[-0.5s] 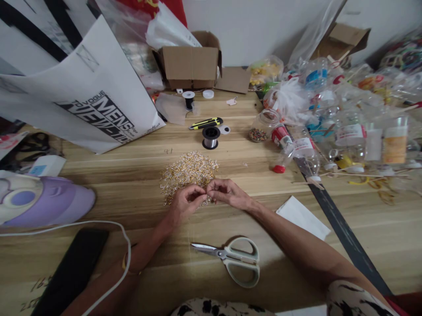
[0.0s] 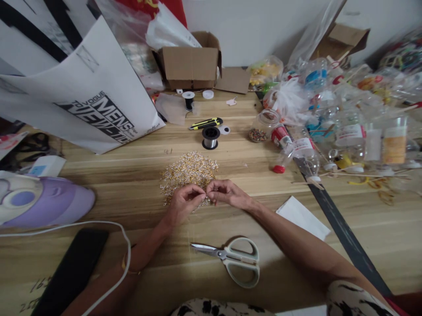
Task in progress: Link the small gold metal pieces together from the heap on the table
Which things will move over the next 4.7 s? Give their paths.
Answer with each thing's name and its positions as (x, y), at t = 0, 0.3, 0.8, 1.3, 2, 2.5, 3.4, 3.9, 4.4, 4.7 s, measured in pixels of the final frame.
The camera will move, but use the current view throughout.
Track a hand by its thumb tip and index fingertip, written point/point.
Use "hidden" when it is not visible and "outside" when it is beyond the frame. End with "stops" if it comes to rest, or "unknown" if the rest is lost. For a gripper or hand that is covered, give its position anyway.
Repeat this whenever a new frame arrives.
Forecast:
right hand: (209, 196)/(209, 198) (209, 196)/(210, 198) (209, 196)/(210, 198) (209, 196)/(210, 198) (209, 194)/(210, 196) (208, 193)/(209, 195) (211, 187)/(209, 183) (206, 200)/(207, 193) (206, 199)/(206, 200) (207, 197)/(207, 199)

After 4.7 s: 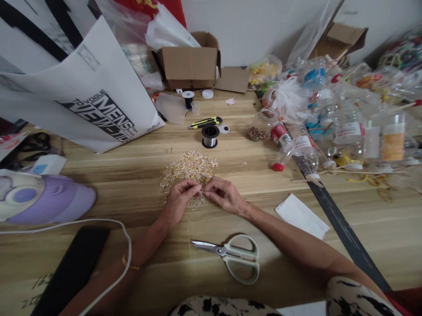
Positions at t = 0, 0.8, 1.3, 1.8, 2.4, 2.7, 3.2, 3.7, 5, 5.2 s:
right hand: (206, 194)/(206, 196) (207, 190)/(209, 194) (212, 193)/(212, 178) (206, 199)/(205, 194) (210, 194)/(205, 190) (209, 194)/(206, 192) (210, 194)/(206, 193) (209, 193)/(205, 194) stops

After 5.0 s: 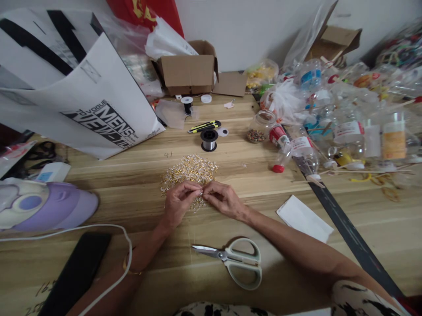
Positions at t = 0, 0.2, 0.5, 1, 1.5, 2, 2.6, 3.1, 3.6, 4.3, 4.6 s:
small gold link chain: (202, 194) (202, 194) (202, 194) (201, 194) (200, 195) (200, 198) (199, 203) stops
left hand: (201, 192)/(201, 193) (201, 192)/(201, 193) (201, 192)/(200, 193) (200, 191)/(199, 191) (202, 193)/(200, 194) (202, 192)/(200, 194) (204, 195)/(202, 198) (204, 198)/(201, 199) (204, 198)/(200, 199) (204, 197)/(202, 203) (206, 196)/(202, 204)

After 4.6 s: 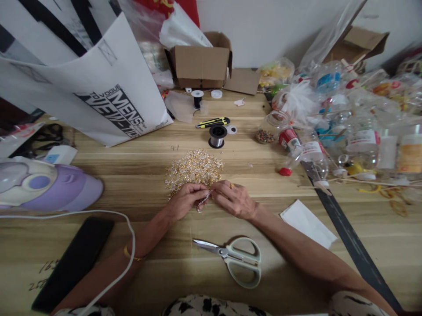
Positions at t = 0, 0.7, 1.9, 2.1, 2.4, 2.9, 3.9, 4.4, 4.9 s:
left hand: (212, 192)/(207, 200) (212, 194)/(208, 200) (208, 185)/(204, 191) (211, 189)/(206, 194) (210, 193)/(208, 196) stops
right hand: (217, 197)/(212, 196) (217, 197)/(212, 195) (221, 186)/(218, 178) (219, 191)/(216, 178) (214, 193)/(206, 184) (212, 190)/(212, 190) (218, 190)/(211, 183) (213, 193)/(210, 192) (212, 190)/(211, 191)

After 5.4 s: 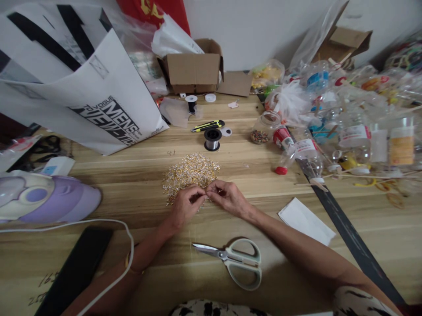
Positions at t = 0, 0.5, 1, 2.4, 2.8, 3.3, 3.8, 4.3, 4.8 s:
right hand: (209, 194)/(209, 197) (209, 191)/(211, 194) (209, 194)/(211, 196) (210, 198)/(209, 200) (209, 196)/(211, 199) (209, 191)/(211, 195) (208, 193)/(210, 196) (213, 185)/(210, 183) (211, 196)/(202, 188)

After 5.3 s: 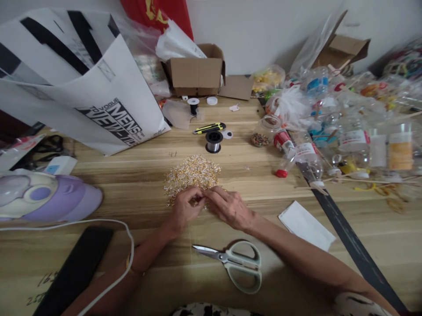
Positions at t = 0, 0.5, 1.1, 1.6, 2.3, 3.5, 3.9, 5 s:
right hand: (211, 202)/(202, 196) (206, 194)/(207, 193) (208, 193)/(208, 193) (210, 194)/(208, 196) (211, 197)/(208, 199) (211, 197)/(209, 198) (210, 199)/(209, 199) (210, 196)/(209, 198)

